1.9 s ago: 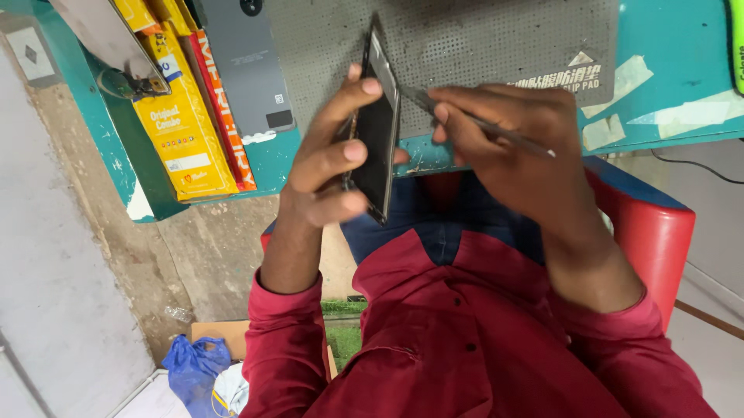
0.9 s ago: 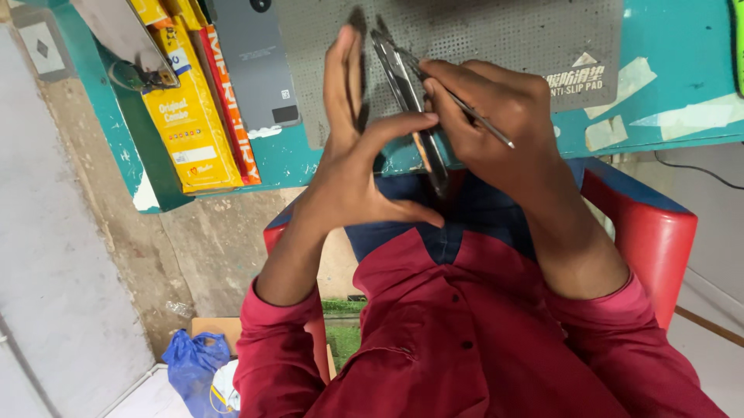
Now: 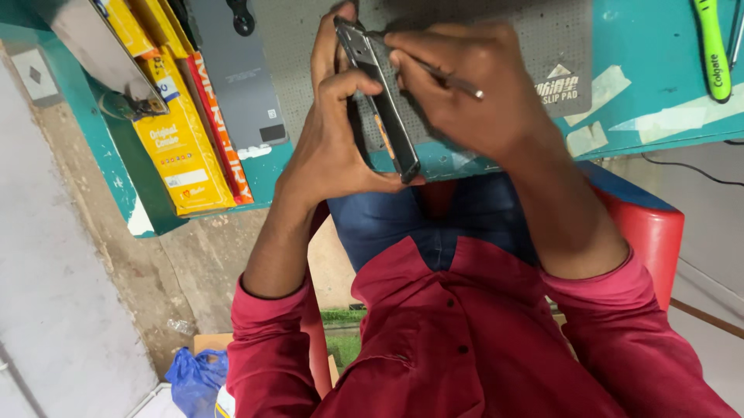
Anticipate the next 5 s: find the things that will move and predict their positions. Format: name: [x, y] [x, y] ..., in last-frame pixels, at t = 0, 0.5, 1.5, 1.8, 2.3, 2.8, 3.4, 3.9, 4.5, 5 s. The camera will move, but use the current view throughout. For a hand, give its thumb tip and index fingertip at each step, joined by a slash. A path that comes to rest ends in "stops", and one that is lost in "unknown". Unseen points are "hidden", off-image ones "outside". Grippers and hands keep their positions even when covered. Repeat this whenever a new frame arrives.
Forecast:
black smartphone frame: [379, 102] [381, 96] [374, 87] [355, 56] [353, 59] [355, 60] [348, 68] [347, 86] [332, 86] [352, 72]
metal tweezers: [425, 66] [461, 144] [463, 159] [437, 118] [441, 130] [454, 154] [433, 108] [490, 116] [511, 132] [474, 143]
left hand: [423, 177]/[371, 77] [424, 172]/[361, 55] [413, 157]/[344, 52] [401, 128]/[316, 17] [393, 132]/[307, 21] [396, 131]/[312, 24] [390, 134]/[306, 31] [391, 145]/[342, 102] [394, 146]/[317, 100] [403, 152]/[339, 57]
right hand: [399, 57]/[388, 41] [430, 139]/[424, 114] [437, 153]/[429, 125] [411, 110]/[404, 94] [416, 125]/[407, 98] [436, 152]/[427, 126] [404, 104]/[397, 90] [454, 121]/[440, 114] [502, 96]/[515, 67] [489, 101]/[490, 69]

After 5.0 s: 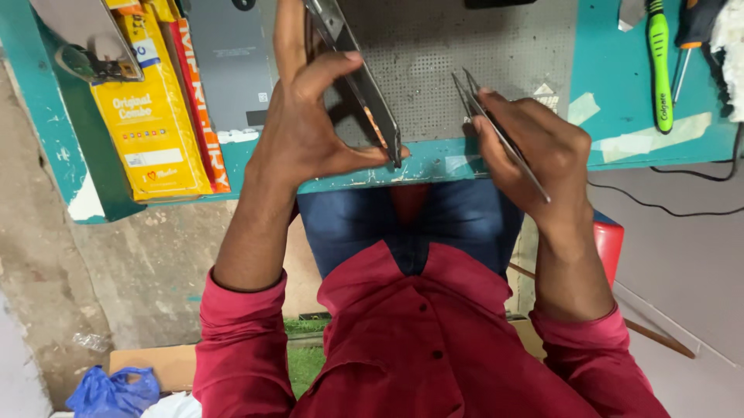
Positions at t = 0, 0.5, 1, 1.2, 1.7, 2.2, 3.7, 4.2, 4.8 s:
black smartphone frame: [358, 75] [329, 87] [340, 123] [340, 141] [315, 135] [351, 145] [322, 127] [327, 130] [339, 134]
metal tweezers: [503, 137] [466, 21] stops
green and black toothbrush: [658, 44] [645, 20] [679, 38] [532, 61] [433, 55] [424, 64] [420, 184] [434, 178] [433, 84]
left hand: [393, 157]/[353, 58] [384, 198]/[289, 32] [338, 254]/[298, 20] [303, 261]/[342, 14] [253, 245]/[347, 33] [320, 253]/[357, 51] [302, 256]/[333, 18] [309, 259]/[332, 20] [315, 263]/[350, 40]
right hand: [480, 117]/[487, 88] [627, 45]/outside [619, 65]/[635, 51] [511, 73]/[511, 43] [427, 50]/[408, 24] [417, 58]/[419, 29] [417, 159]/[400, 151] [416, 192]/[403, 187] [448, 117]/[420, 101]

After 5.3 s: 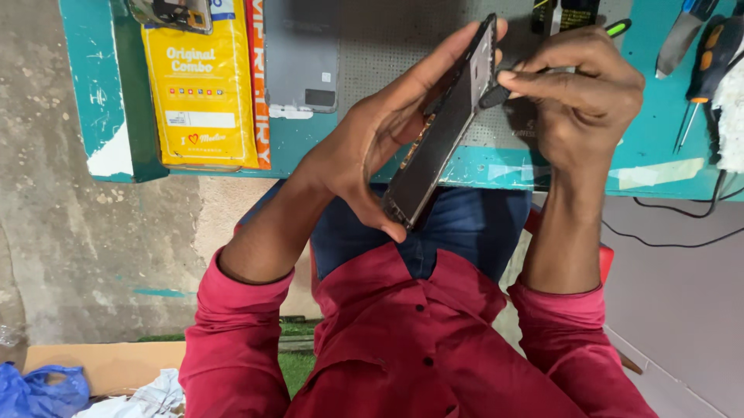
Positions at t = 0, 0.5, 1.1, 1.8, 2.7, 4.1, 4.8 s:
black smartphone frame: [443, 125] [439, 129] [408, 122] [421, 121] [414, 115] [412, 124] [420, 135]
green and black toothbrush: [552, 64] [540, 97] [578, 64] [510, 65] [576, 75] [527, 157] [455, 120]
left hand: [403, 246]/[457, 41] [395, 243]/[456, 41] [300, 142]/[455, 54] [336, 128]/[447, 94] [327, 129]/[469, 61] [316, 149]/[470, 70] [354, 139]/[434, 112]
right hand: [521, 81]/[511, 71] [503, 124]/[490, 119] [526, 78]/[536, 63] [463, 61]/[452, 63] [519, 67]/[514, 64] [484, 144]/[494, 122] [404, 122]/[389, 111]

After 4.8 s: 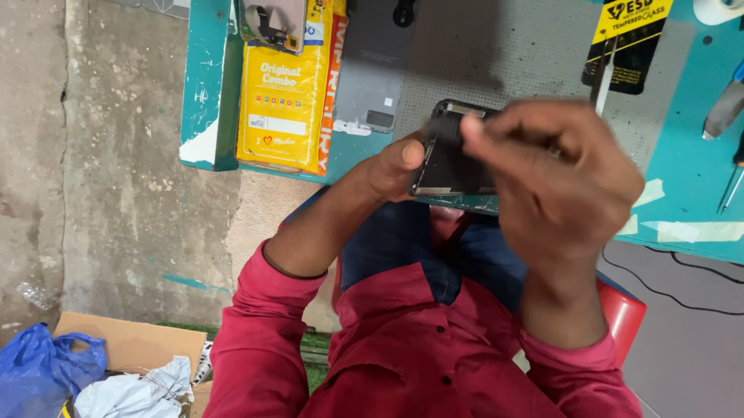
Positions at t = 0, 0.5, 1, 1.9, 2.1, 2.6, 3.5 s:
black smartphone frame: [471, 157] [471, 146] [474, 123] [470, 117] [460, 118] [485, 129] [506, 139]
green and black toothbrush: [523, 137] [559, 91] [490, 196] [507, 206] [530, 205] [575, 166] [665, 95]
left hand: [413, 151]/[483, 139] [407, 140]/[485, 125] [406, 159]/[517, 65] [411, 189]/[499, 44] [410, 196]/[489, 40] [449, 226]/[495, 45] [490, 238]/[510, 77]
right hand: [474, 135]/[469, 122] [526, 81]/[527, 62] [453, 196]/[448, 188] [473, 206]/[473, 200] [496, 196]/[478, 184] [537, 153]/[537, 146] [664, 118]/[678, 67]

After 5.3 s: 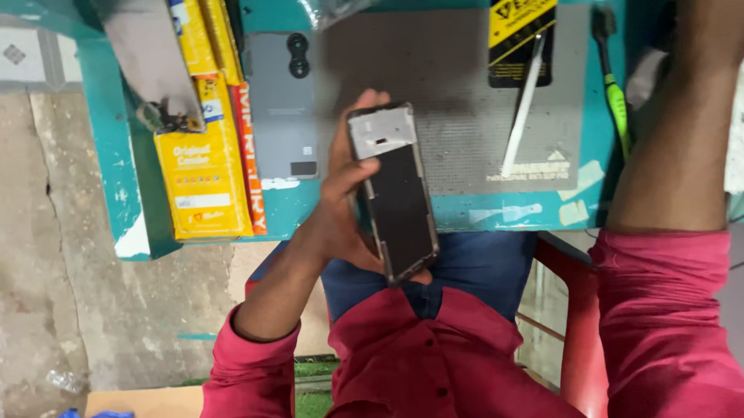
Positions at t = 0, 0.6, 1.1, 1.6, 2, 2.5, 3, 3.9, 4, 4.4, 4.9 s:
black smartphone frame: [393, 193] [389, 196] [387, 202] [388, 198] [387, 198] [379, 197] [372, 190] [357, 179] [355, 177] [338, 170] [313, 166]
dark glue cleaner bottle with needle tip: hidden [507, 36] [481, 33] [479, 35] [479, 38] [465, 53] [460, 60] [454, 80] [452, 84] [450, 88] [455, 95]
left hand: [421, 281]/[370, 163] [415, 291]/[368, 163] [414, 298]/[366, 169] [412, 296]/[370, 167] [411, 296]/[365, 166] [416, 289]/[351, 164] [416, 279]/[341, 163] [412, 265]/[320, 155] [413, 263]/[316, 154] [418, 246]/[289, 152] [411, 234]/[251, 157]
right hand: [651, 9]/outside [529, 71]/[517, 29] [517, 63]/[472, 42] [511, 64]/[472, 44] [504, 60]/[471, 45] [490, 68]/[464, 59] [489, 74]/[456, 66] [472, 101]/[441, 95] [470, 103]/[437, 99] [470, 109]/[434, 108] [453, 109]/[426, 113]

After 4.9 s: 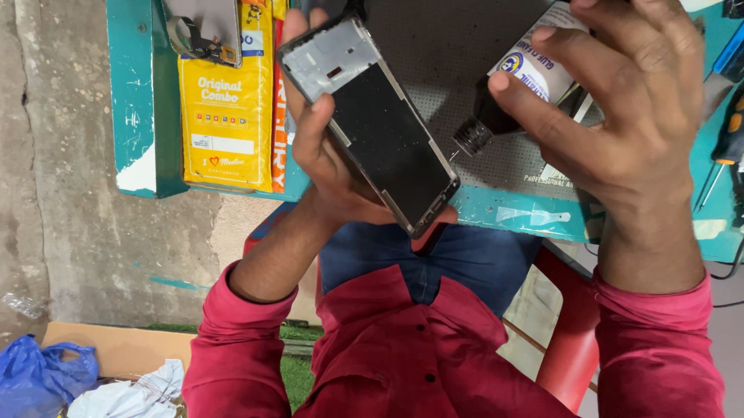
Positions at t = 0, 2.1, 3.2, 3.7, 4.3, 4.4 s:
black smartphone frame: [370, 125] [408, 126] [433, 118] [427, 132] [432, 118] [435, 110]
metal tweezers: [584, 107] [584, 107] [538, 234] [517, 231] [511, 227] [512, 225]
left hand: [453, 217]/[312, 102] [449, 223]/[391, 79] [438, 190]/[452, 123] [428, 197]/[443, 156] [440, 187]/[444, 108] [442, 183]/[436, 86]
right hand: [523, 88]/[500, 87] [679, 77]/[681, 42] [511, 218]/[517, 201] [488, 216]/[495, 200] [478, 211]/[492, 195] [477, 208]/[491, 192]

